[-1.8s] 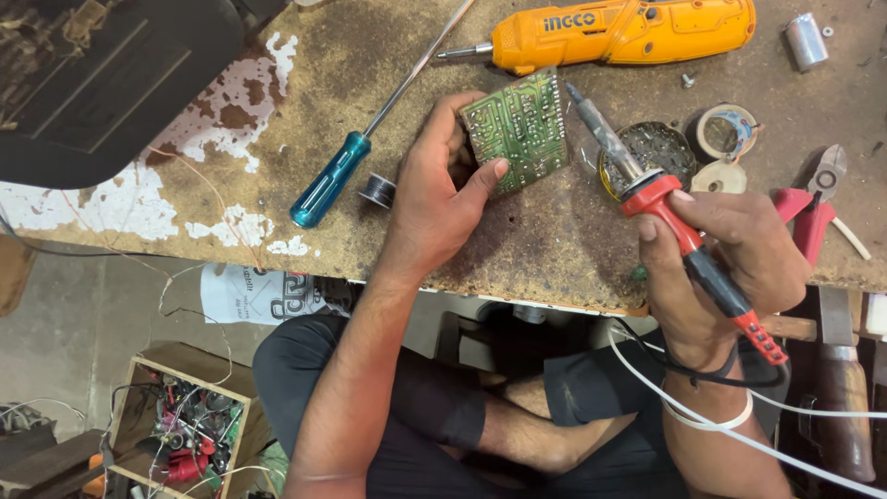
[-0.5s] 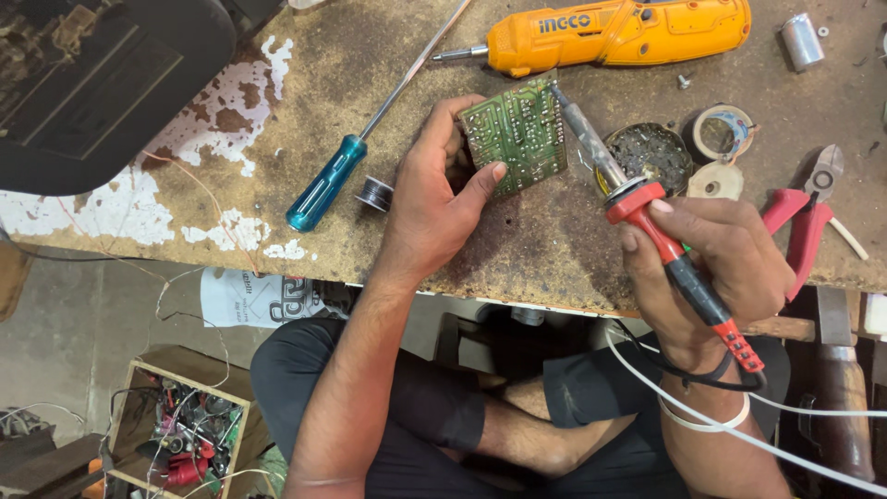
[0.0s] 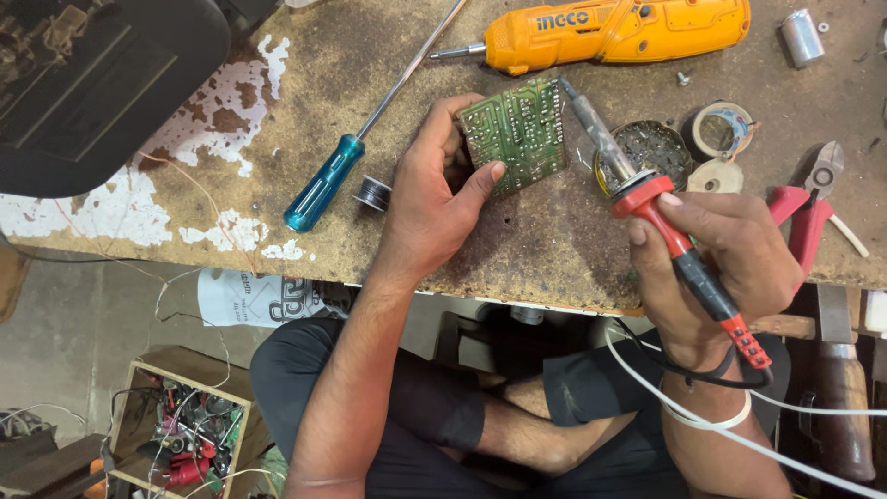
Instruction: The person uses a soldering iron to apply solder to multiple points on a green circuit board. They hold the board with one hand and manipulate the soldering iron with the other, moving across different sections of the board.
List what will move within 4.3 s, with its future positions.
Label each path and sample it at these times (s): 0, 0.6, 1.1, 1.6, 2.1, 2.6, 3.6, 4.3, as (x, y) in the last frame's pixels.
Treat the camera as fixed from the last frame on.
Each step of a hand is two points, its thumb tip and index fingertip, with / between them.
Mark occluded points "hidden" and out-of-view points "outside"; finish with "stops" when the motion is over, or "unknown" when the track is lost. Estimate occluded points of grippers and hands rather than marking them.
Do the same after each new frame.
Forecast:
green circuit board: (513, 134) (549, 137) (570, 133) (601, 143) (564, 145) (491, 120) (550, 143) (546, 145)
red and black soldering iron: (660, 218) (689, 220) (703, 212) (728, 220) (712, 232) (721, 273) (702, 221) (688, 224)
left hand: (503, 164)/(488, 104) (537, 164)/(524, 106) (561, 158)/(547, 103) (590, 165)/(580, 114) (556, 164)/(544, 110) (494, 152)/(448, 112) (536, 154)/(530, 92) (534, 159)/(529, 98)
right hand: (632, 221)/(671, 209) (666, 218)/(702, 211) (683, 207)/(719, 203) (711, 213)/(741, 211) (692, 226)/(728, 220) (699, 266)/(730, 259) (689, 218)/(719, 210) (666, 220)/(697, 211)

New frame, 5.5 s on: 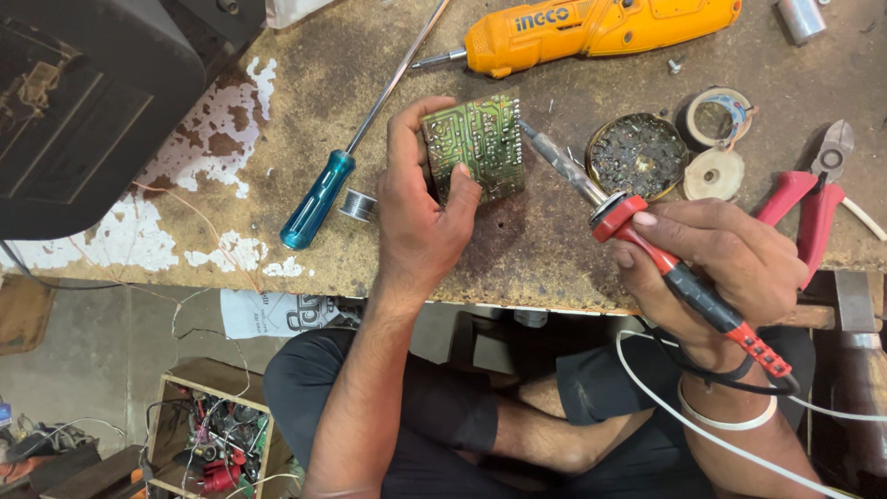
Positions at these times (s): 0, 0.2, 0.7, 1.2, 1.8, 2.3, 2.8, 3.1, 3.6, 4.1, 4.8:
green circuit board: (474, 151) (473, 152) (477, 161) (481, 164) (473, 163) (473, 169) (473, 168) (472, 170) (471, 171) (450, 163) (462, 165)
red and black soldering iron: (642, 238) (647, 230) (642, 251) (647, 251) (637, 258) (646, 261) (631, 264) (641, 260) (629, 261) (629, 281) (625, 263)
left hand: (463, 168)/(445, 103) (463, 171)/(442, 105) (465, 180)/(447, 116) (470, 183)/(451, 119) (463, 183)/(443, 119) (463, 188)/(443, 124) (461, 186)/(442, 124) (461, 190)/(441, 126) (460, 190)/(441, 128) (439, 186)/(412, 129) (454, 186)/(428, 140)
right hand: (613, 233)/(651, 220) (624, 225)/(656, 215) (617, 244)/(649, 232) (619, 249)/(654, 237) (610, 256)/(644, 245) (619, 256)/(649, 245) (606, 264)/(636, 250) (612, 254)/(643, 239) (600, 256)/(629, 247) (605, 263)/(625, 262) (597, 275)/(626, 252)

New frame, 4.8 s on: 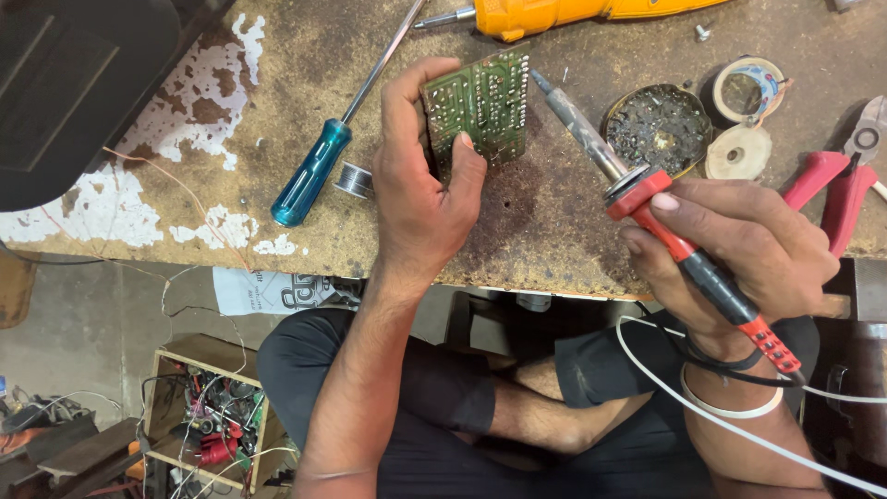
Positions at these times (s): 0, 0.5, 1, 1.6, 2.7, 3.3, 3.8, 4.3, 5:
green circuit board: (477, 108) (480, 109) (480, 120) (480, 142) (473, 144) (470, 142) (473, 141) (469, 138) (465, 137)
red and black soldering iron: (658, 219) (652, 220) (670, 224) (700, 237) (683, 229) (677, 236) (669, 238) (671, 234) (648, 240)
left hand: (466, 134)/(440, 76) (470, 136)/(445, 80) (467, 146)/(446, 89) (455, 158)/(451, 97) (451, 155)/(445, 102) (455, 157)/(438, 101) stops
right hand: (625, 233)/(661, 205) (614, 225)/(648, 199) (646, 225)/(683, 205) (691, 246)/(724, 231) (680, 235)/(698, 221) (668, 236)/(693, 225) (651, 242)/(665, 216) (656, 240)/(666, 230) (630, 246)/(660, 227)

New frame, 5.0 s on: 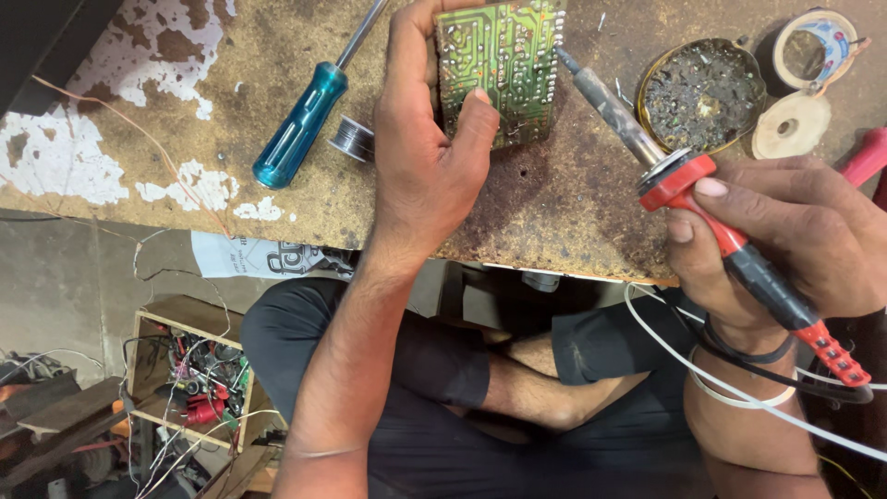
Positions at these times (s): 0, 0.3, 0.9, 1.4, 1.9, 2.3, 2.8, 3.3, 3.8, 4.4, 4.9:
green circuit board: (499, 76) (497, 74) (494, 73) (494, 69) (491, 69) (477, 52) (464, 63) (467, 70) (480, 78) stops
red and black soldering iron: (703, 208) (704, 206) (702, 206) (703, 205) (698, 198) (713, 196) (724, 193) (696, 229) (712, 205) (663, 207) (657, 211)
left hand: (480, 96)/(467, 22) (476, 93)/(468, 19) (475, 93)/(462, 17) (476, 89)/(454, 9) (473, 87)/(453, 11) (459, 78)/(434, 12) (450, 83)/(422, 18) (456, 87)/(430, 21) (466, 92)/(443, 22) (468, 92)/(435, 16) (466, 91)/(435, 17)
right hand: (680, 214)/(720, 193) (683, 209)/(720, 188) (683, 211)/(721, 190) (684, 210)/(716, 189) (674, 202)/(713, 185) (691, 200)/(702, 190) (693, 195)/(714, 179) (660, 243)/(686, 224) (700, 203)/(720, 187) (643, 205)/(679, 190) (633, 211)/(662, 193)

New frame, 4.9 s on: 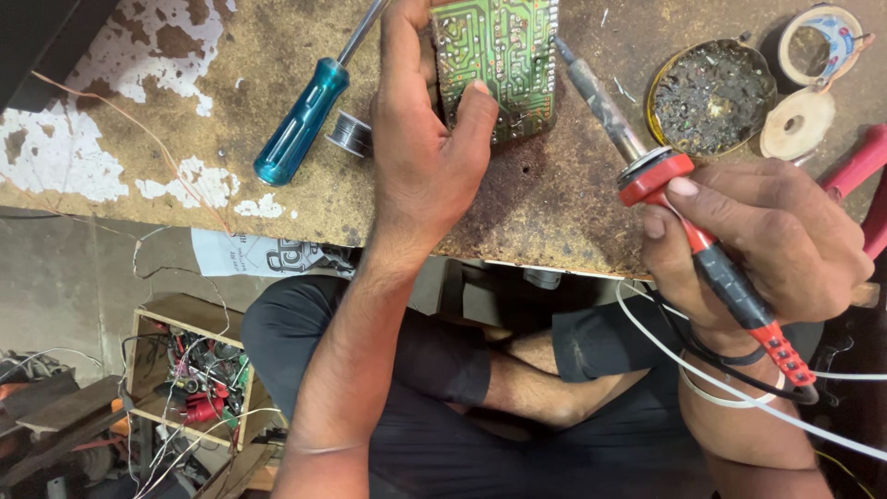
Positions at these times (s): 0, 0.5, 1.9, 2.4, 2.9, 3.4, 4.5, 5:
green circuit board: (495, 69) (494, 71) (483, 69) (483, 68) (481, 65) stops
red and black soldering iron: (675, 207) (690, 210) (664, 208) (673, 199) (662, 208) (673, 205) (662, 193) (660, 193)
left hand: (478, 84)/(449, 7) (473, 87)/(451, 9) (467, 87)/(452, 9) (466, 87)/(449, 12) (465, 82)/(447, 6) (465, 82)/(448, 6) (463, 80)/(446, 1) (461, 75)/outside
right hand: (649, 207)/(680, 188) (662, 191)/(691, 183) (648, 198)/(673, 190) (654, 192)/(688, 185) (643, 195)/(667, 186) (652, 187)/(679, 178) (639, 192)/(666, 173) (639, 186)/(664, 169)

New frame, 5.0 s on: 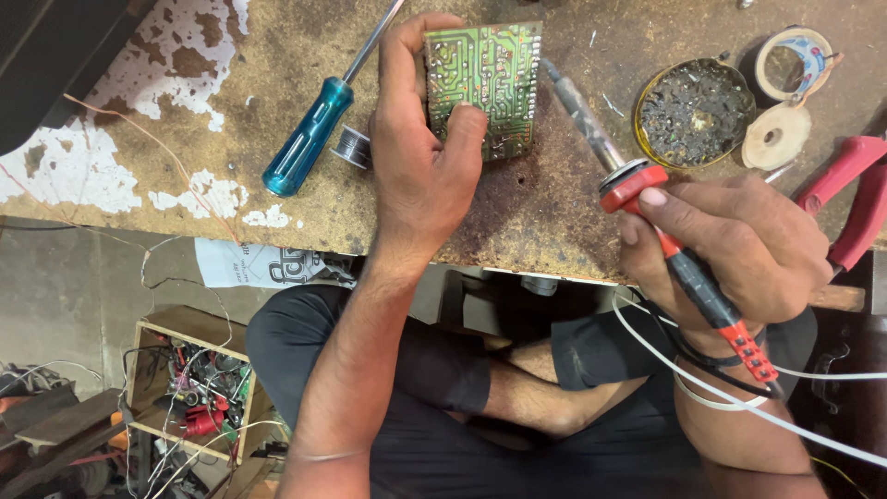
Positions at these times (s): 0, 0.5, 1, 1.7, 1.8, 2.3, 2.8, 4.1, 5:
red and black soldering iron: (653, 216) (674, 211) (658, 224) (677, 223) (668, 207) (686, 213) (659, 220) (658, 220) (664, 223)
left hand: (465, 106)/(451, 38) (464, 106)/(450, 39) (465, 106)/(451, 36) (463, 104)/(449, 35) (462, 105)/(448, 38) (465, 105)/(451, 36) (465, 105)/(451, 35) (464, 99)/(453, 22) (458, 96)/(442, 19)
right hand: (633, 209)/(655, 194) (668, 200)/(685, 192) (637, 216)/(665, 206) (658, 200)/(687, 199) (658, 198)/(683, 197) (669, 195)/(695, 191) (638, 211)/(666, 201) (630, 212)/(663, 206) (638, 203)/(662, 197)

